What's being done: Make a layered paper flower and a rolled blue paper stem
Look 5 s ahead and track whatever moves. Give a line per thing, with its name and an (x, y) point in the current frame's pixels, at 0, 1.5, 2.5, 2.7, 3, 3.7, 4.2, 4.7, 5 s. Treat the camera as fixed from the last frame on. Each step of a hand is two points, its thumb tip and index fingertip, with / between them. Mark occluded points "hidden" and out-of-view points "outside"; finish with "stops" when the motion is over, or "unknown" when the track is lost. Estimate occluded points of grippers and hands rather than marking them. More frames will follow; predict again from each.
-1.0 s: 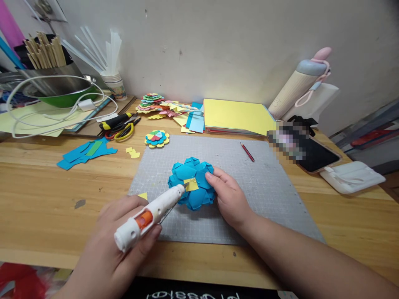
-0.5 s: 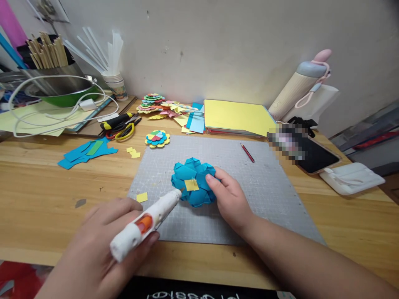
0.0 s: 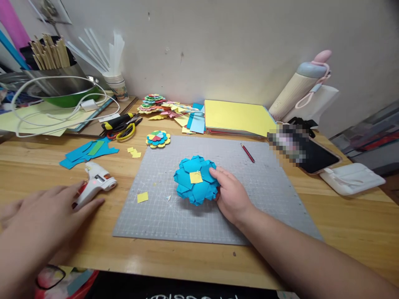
blue layered paper flower: (196, 179) (194, 185) (196, 183) (196, 182) (196, 182) (191, 188) (189, 199) (191, 194) (194, 189)
small yellow paper square: (143, 197) (192, 189) (195, 180) (196, 180) (196, 179) (192, 189) (189, 201) (191, 192) (194, 185)
left hand: (99, 196)/(90, 186) (191, 181)/(190, 184) (183, 182)/(189, 176) (189, 190)/(197, 179) (189, 189)/(197, 179) (190, 185)/(181, 163) (195, 197)/(188, 197) (193, 201)/(186, 168) (187, 183)/(182, 173)
right hand: (208, 167)/(205, 171) (203, 177)/(193, 177) (205, 170)/(198, 172) (207, 170)/(200, 172) (208, 171)/(199, 171) (202, 178)/(194, 181) (197, 188)/(189, 198) (200, 179)/(192, 181) (203, 173)/(195, 173)

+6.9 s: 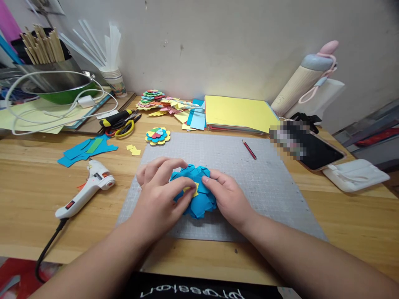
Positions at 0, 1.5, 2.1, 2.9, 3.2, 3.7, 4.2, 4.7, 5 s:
blue layered paper flower: (197, 190) (197, 192) (193, 184) (189, 185) (189, 185) (190, 186) (188, 184) (186, 181) (185, 181)
small yellow paper square: (195, 189) (196, 194) (194, 181) (190, 189) (190, 190) (191, 191) (191, 186) (189, 181) (188, 182)
left hand: (191, 185)/(193, 190) (193, 186)/(197, 189) (184, 176)/(175, 162) (194, 189)/(186, 166) (194, 187)/(187, 166) (194, 187)/(187, 167) (192, 181)/(180, 165) (190, 178)/(179, 163) (190, 176)/(180, 165)
right hand: (200, 176)/(196, 183) (199, 177)/(196, 186) (205, 171)/(197, 172) (193, 189)/(194, 184) (192, 190)/(192, 185) (193, 191)/(191, 187) (193, 190)/(194, 173) (195, 187)/(200, 166) (196, 189)/(198, 168)

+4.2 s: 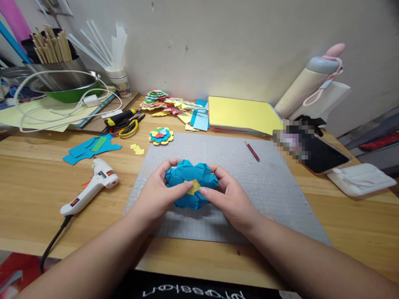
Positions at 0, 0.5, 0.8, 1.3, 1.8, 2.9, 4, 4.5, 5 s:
blue layered paper flower: (192, 184) (190, 181) (189, 181) (194, 179) (198, 181) (198, 195) (200, 190) (208, 193) (198, 173)
small yellow paper square: (195, 186) (193, 181) (192, 182) (195, 176) (199, 173) (196, 185) (201, 178) (209, 179) (197, 172)
left hand: (196, 181)/(184, 165) (195, 178)/(182, 163) (194, 176)/(184, 165) (185, 167)/(177, 154) (169, 161)/(180, 175) (191, 186)/(195, 186) (191, 189)/(192, 171) (170, 199)/(176, 156) (186, 172)/(179, 155)
right hand: (197, 190)/(198, 174) (199, 187)/(204, 166) (200, 189)/(202, 168) (204, 180)/(208, 161) (209, 174)/(209, 162) (224, 160)/(210, 163) (223, 188)/(212, 191) (227, 193)/(222, 194) (227, 170)/(227, 155)

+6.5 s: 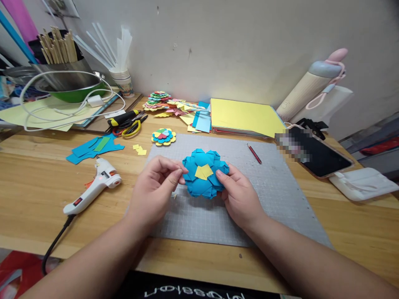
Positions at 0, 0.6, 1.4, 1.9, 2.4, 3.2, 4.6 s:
blue layered paper flower: (204, 173) (203, 175) (205, 152) stops
small yellow paper square: (204, 172) (206, 172) (206, 149) stops
left hand: (182, 169)/(177, 174) (159, 152)/(162, 153) (170, 192)/(173, 183) (171, 200)/(172, 196) (174, 197)/(175, 201) (134, 141)/(129, 149) (195, 187)/(191, 176)
right hand: (216, 168)/(210, 166) (217, 169)/(214, 153) (228, 155)/(231, 140) (199, 189)/(193, 168) (198, 192)/(190, 173) (197, 194)/(190, 169) (207, 179)/(210, 191)

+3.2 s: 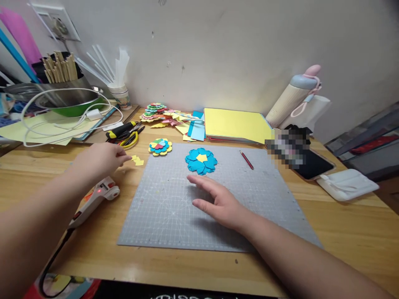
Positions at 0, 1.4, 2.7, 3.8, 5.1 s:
left hand: (132, 153)/(127, 161) (192, 196)/(187, 185) (213, 157)/(215, 151) unknown
right hand: (193, 203)/(186, 178) (201, 189)/(205, 199) (225, 124)/(227, 129) (226, 116)/(219, 111) (226, 121)/(221, 120)

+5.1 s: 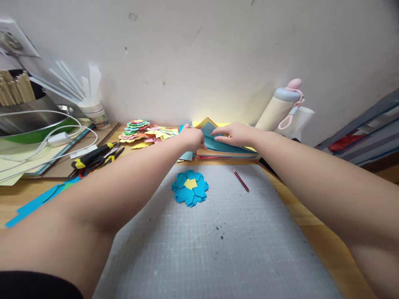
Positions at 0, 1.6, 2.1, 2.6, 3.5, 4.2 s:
blue layered paper flower: (190, 188) (190, 188) (190, 188) (190, 188) (213, 140) (216, 146)
small yellow paper square: (191, 184) (191, 184) (191, 184) (191, 184) (217, 137) (217, 144)
light blue paper sheet: (221, 146) (223, 146) (219, 212) outside outside (210, 277)
yellow-topped stack of colored paper: (226, 135) (230, 131) (224, 134) (229, 143) stops
red pencil: (241, 180) (241, 180) (241, 180) (241, 180) hidden (246, 174)
left hand: (204, 146)/(203, 140) (197, 133)/(197, 140) unknown
right hand: (215, 139)/(210, 137) (231, 136)/(226, 135) (227, 146)/(219, 139) (197, 209)/(199, 162) (204, 149)/(225, 119) (247, 188)/(239, 178)

